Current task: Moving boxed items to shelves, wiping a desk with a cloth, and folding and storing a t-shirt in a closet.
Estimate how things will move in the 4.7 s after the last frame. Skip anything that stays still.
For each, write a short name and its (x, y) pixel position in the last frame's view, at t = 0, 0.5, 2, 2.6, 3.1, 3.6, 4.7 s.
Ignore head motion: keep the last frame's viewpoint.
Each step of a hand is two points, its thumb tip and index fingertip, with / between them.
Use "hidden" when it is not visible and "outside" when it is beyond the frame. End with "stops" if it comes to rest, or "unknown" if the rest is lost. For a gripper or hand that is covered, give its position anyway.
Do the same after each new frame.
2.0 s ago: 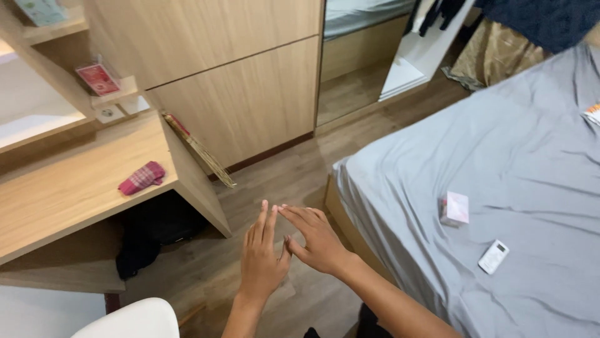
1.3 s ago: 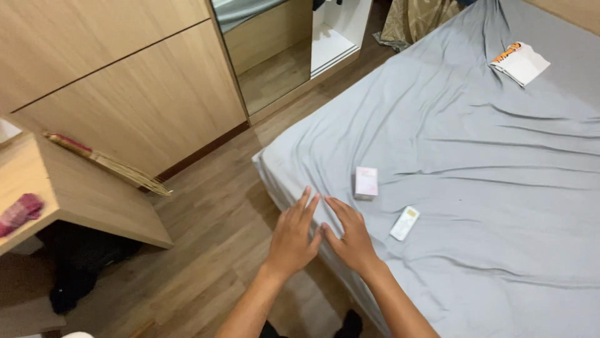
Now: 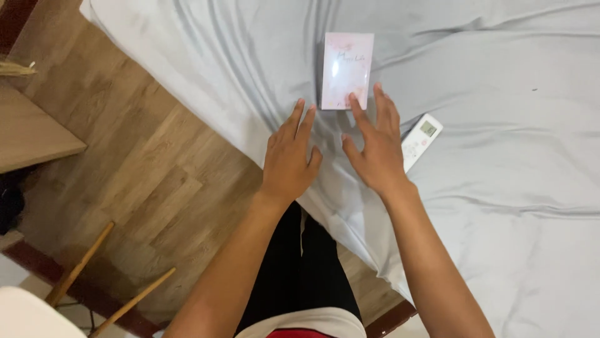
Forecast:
clear pink box with potted pink flowers: (346, 71) (346, 71) outside hidden hidden hidden hidden
left hand: (314, 150)/(309, 107) (329, 116)/(315, 74) outside/(171, 296) unknown
right hand: (345, 137)/(352, 95) (344, 141)/(359, 102) (265, 336)/(270, 270) unknown

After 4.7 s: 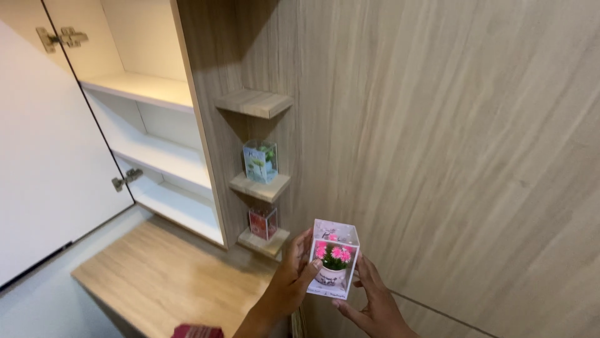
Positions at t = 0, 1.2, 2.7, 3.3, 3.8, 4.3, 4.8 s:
clear pink box with potted pink flowers: (333, 259) (321, 99) (353, 64) (351, 81) (342, 83) (337, 82) (336, 82)
left hand: (317, 261)/(312, 229) (315, 126)/(302, 95) (356, 118)/(346, 92) (352, 130)/(345, 107) (351, 131)/(340, 111) stops
right hand: (337, 298)/(358, 248) (321, 130)/(337, 102) (370, 98)/(368, 85) (366, 115)/(360, 105) (363, 115)/(353, 107) (357, 118)/(350, 107) (354, 120)/(348, 108)

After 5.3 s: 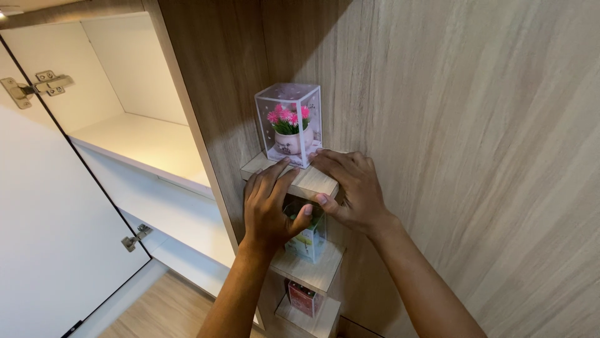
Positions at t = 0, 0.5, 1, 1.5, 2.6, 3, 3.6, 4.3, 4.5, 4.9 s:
clear pink box with potted pink flowers: (290, 125) (285, 129) (277, 131) (277, 131) hidden hidden hidden hidden hidden hidden
red plaid cloth: hidden hidden hidden outside outside (209, 281) (222, 324) (238, 332) (256, 302) (241, 328)
left hand: (314, 204)/(294, 170) (312, 203)/(290, 173) (308, 202)/(281, 172) (289, 268)/(265, 241) (217, 315)/(213, 294) (225, 311)/(228, 290) outside/(228, 326) outside/(230, 328) stops
right hand: (316, 197)/(315, 160) (317, 194)/(309, 159) (306, 195)/(300, 158) (304, 268)/(301, 235) (241, 321)/(243, 297) (238, 319)/(242, 283) outside/(240, 332) outside (289, 332)/(278, 309) outside/(261, 337)

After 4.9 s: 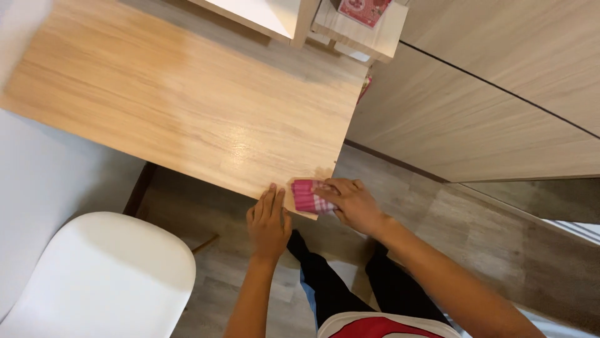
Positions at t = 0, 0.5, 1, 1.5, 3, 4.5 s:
red plaid cloth: (315, 196) (305, 183) (320, 184) (329, 184) outside hidden
left hand: (284, 208)/(281, 188) (293, 212)/(280, 187) (306, 206)/(301, 174) (309, 205)/(302, 176) outside outside
right hand: (337, 207)/(317, 188) (323, 197)/(309, 175) (323, 200)/(307, 184) (331, 203)/(320, 179) outside outside

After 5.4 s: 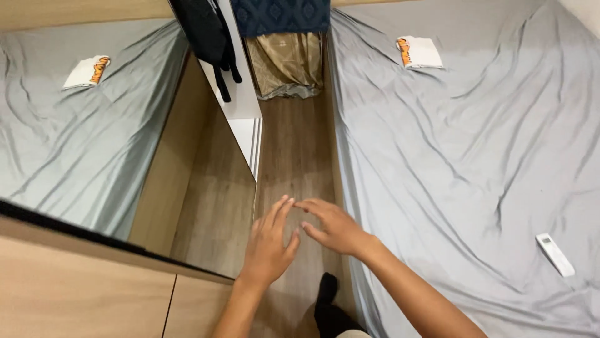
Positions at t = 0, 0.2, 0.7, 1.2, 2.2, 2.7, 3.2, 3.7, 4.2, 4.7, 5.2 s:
white t-shirt with orange lettering: (419, 53) (419, 53) (419, 53) (419, 53) (419, 53) (419, 53) (419, 53) (419, 53) (417, 57) (422, 48) (435, 48)
left hand: (294, 233)/(288, 200) (319, 190)/(314, 158) (335, 124)/(335, 96) (333, 56)/(335, 29) (359, 14)/outside (368, 31)/(375, 24) (387, 49)/(394, 41) (387, 65)/(395, 57) (387, 68)/(393, 62) stops
right hand: (303, 229)/(294, 207) (325, 181)/(320, 164) (342, 108)/(339, 102) (338, 50)/(339, 36) (363, 6)/outside (372, 25)/(378, 22) (384, 51)/(392, 50) (396, 71)/(409, 66) (395, 73)/(409, 68) (403, 69)/(412, 62) (421, 65)/(426, 60)

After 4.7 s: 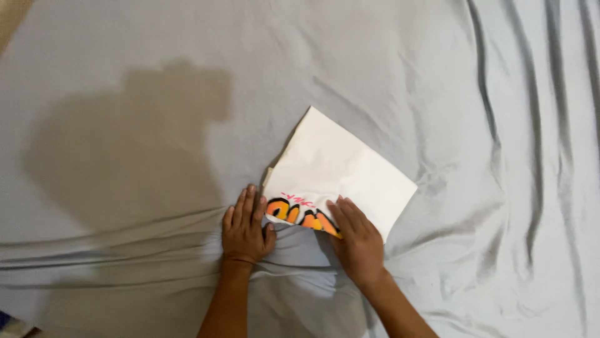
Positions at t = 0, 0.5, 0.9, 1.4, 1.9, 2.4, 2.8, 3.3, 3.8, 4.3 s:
white t-shirt with orange lettering: (337, 178) (364, 147) (351, 167) (344, 182) (333, 180) (335, 194) (339, 206) (322, 208) (327, 198) (338, 206)
left hand: (268, 225)/(260, 195) (270, 222)/(263, 192) (273, 221)/(264, 191) (261, 203)/(259, 177) (280, 212)/(266, 212) (270, 225)/(265, 220) (294, 202)/(282, 198) (268, 195)/(246, 182) (273, 203)/(270, 193) (295, 198)/(279, 180)
right hand: (326, 229)/(331, 202) (373, 213)/(375, 194) (353, 233)/(353, 201) (369, 245)/(364, 228) (376, 226)/(391, 208) (389, 231)/(402, 214) (396, 230)/(404, 220) (385, 214)/(422, 197) (386, 214)/(392, 204) (379, 229)/(390, 222)

